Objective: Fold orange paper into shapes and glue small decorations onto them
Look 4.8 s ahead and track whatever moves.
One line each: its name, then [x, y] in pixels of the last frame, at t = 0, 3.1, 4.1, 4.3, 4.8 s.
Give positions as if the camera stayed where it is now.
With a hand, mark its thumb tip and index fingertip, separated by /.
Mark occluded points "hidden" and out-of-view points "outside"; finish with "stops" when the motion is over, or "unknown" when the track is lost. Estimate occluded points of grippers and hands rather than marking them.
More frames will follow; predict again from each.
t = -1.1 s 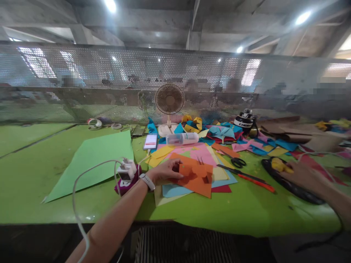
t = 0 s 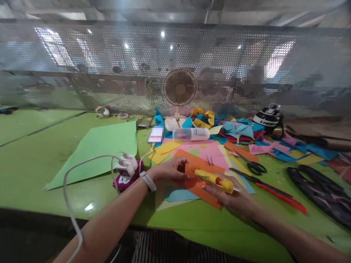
yellow hot glue gun: [217, 180] [325, 189] [342, 195] stops
small folded orange paper shape: [189, 171] [190, 169] [182, 151] stops
small orange paper scrap: [217, 181] [217, 181] [218, 173] [217, 171] [226, 152]
left hand: [191, 181]/[192, 170] [191, 179]/[191, 169] [186, 157]/[182, 150] stops
right hand: [205, 189]/[209, 190] [296, 182]/[293, 178] [223, 173]/[214, 169] [223, 172]/[218, 172] [226, 149]/[225, 149]

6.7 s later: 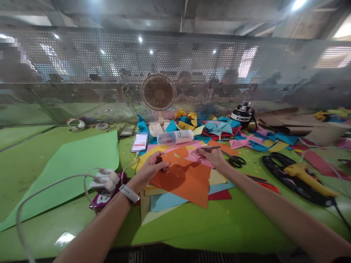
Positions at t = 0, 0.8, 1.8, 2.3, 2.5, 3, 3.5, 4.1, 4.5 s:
metal tweezers: [208, 148] [208, 148] [203, 164] [205, 158] stops
small folded orange paper shape: [168, 158] [168, 158] [175, 168] [175, 166] [175, 165] stops
left hand: [171, 164]/[168, 158] [172, 164]/[168, 158] [182, 176]/[178, 170] [181, 174]/[179, 168] [181, 172]/[179, 166] [183, 171]/[179, 164] stops
right hand: [198, 149]/[197, 150] [199, 148]/[198, 149] [191, 169]/[189, 165] [195, 161]/[193, 160] [196, 157]/[194, 158] stops

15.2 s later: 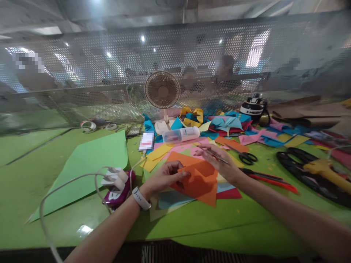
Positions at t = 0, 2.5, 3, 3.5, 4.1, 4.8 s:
yellow hot glue gun: [324, 170] hidden hidden [227, 168] [197, 179] [195, 179]
metal tweezers: [214, 155] [201, 185] stops
small folded orange paper shape: [185, 171] [175, 155] [175, 157] [177, 159] stops
left hand: [189, 174]/[183, 177] [180, 159]/[177, 149] [179, 161]/[178, 151] [179, 164]/[178, 152] stops

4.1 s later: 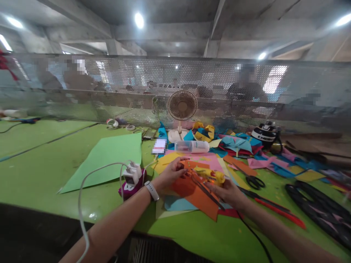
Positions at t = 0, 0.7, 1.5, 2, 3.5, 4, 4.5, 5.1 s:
yellow hot glue gun: [213, 176] [212, 176] [212, 175] [212, 175] [211, 176] [271, 185] [287, 192] [313, 203]
metal tweezers: [208, 194] [208, 194] [208, 194] [208, 194] [208, 194] [208, 194] [208, 194] [205, 185]
small folded orange paper shape: [188, 166] [188, 166] [188, 165] [188, 165] [188, 166] [185, 163] [183, 158] [184, 160]
left hand: [190, 170]/[189, 160] [191, 171]/[190, 160] [191, 171]/[190, 160] [191, 171]/[190, 160] [191, 170]/[191, 159] [187, 168]/[187, 158] [184, 163]/[182, 152] [185, 163]/[183, 155]
right hand: [205, 183]/[199, 175] [204, 183]/[198, 175] [204, 182]/[198, 174] [204, 182]/[199, 174] [204, 183]/[199, 175] [257, 185]/[261, 180] unknown

